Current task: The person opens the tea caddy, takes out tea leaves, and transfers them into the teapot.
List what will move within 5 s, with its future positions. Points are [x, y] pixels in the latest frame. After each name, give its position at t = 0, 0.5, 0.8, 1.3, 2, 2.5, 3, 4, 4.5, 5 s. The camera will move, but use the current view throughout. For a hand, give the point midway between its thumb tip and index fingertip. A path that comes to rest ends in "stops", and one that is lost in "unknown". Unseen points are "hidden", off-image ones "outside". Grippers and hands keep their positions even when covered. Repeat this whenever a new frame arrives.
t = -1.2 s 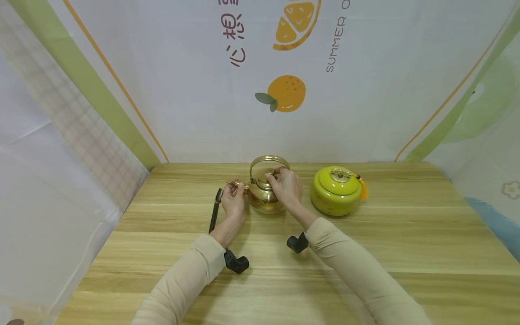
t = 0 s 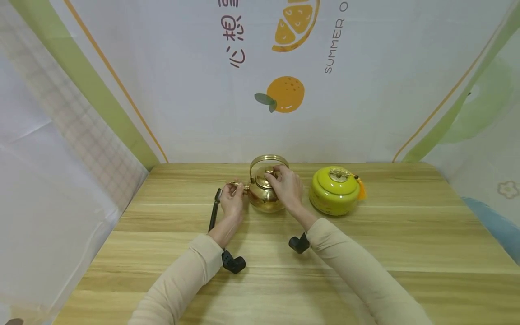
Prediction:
gold teapot lid: [267, 178] [280, 188] [293, 207] [293, 223] [293, 229] stops
left hand: [236, 182] [236, 182] [235, 182] [236, 182] [236, 182] [229, 186] [237, 195] [308, 187] [315, 183] [318, 184]
right hand: [265, 172] [279, 184] [291, 205] [291, 221] [290, 227] [299, 217] [332, 193] [351, 172] [345, 171] [339, 171]

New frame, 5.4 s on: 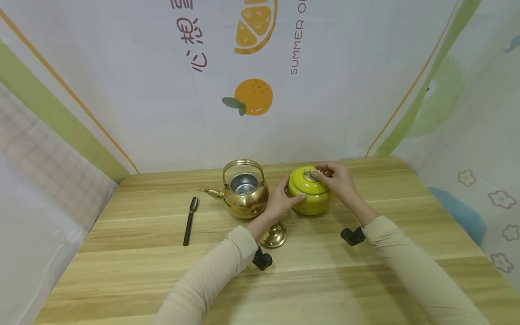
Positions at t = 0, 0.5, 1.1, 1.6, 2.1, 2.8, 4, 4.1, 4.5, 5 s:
yellow tea caddy lid with tassel: [310, 180] [310, 180] [310, 180] [310, 180] [310, 179] [311, 180] [344, 177] [353, 179] [366, 193] [361, 201]
right hand: [312, 171] [311, 172] [310, 173] [309, 172] [309, 172] [309, 173] [346, 170] [356, 173] [370, 187] [364, 195]

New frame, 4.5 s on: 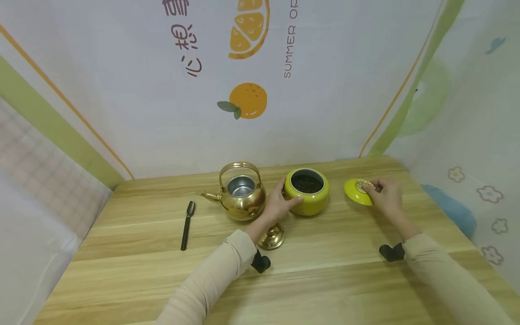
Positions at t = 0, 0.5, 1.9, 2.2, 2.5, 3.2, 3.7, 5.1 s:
yellow tea caddy lid with tassel: [361, 191] [356, 199] stops
left hand: [290, 186] [290, 186] [289, 186] [288, 188] [283, 197] [230, 222] [188, 225] [180, 236]
right hand: [364, 186] [359, 194] [358, 185] [347, 180] [338, 178] [319, 179] [316, 182] [316, 182]

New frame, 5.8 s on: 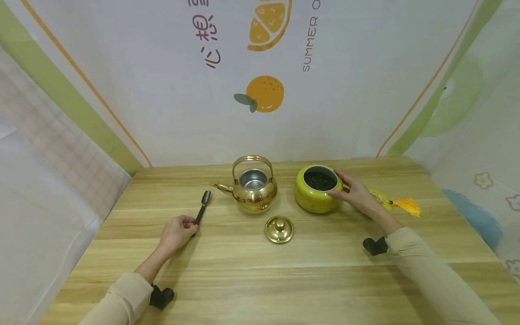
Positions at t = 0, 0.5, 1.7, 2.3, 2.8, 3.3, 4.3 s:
black-handled tea scoop: [202, 211] [194, 207] [231, 193] [267, 194] [276, 196] [288, 196] [297, 184]
left hand: [191, 226] [188, 224] [223, 209] [260, 211] [270, 210] [276, 206] [288, 186]

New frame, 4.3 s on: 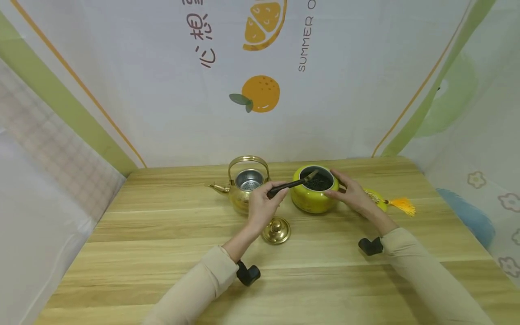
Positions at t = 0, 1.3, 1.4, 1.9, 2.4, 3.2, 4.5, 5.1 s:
black-handled tea scoop: [293, 184] [302, 180] stops
left hand: [284, 187] [294, 179] [294, 178] [297, 175] [296, 173] [303, 178] [308, 179] [303, 178]

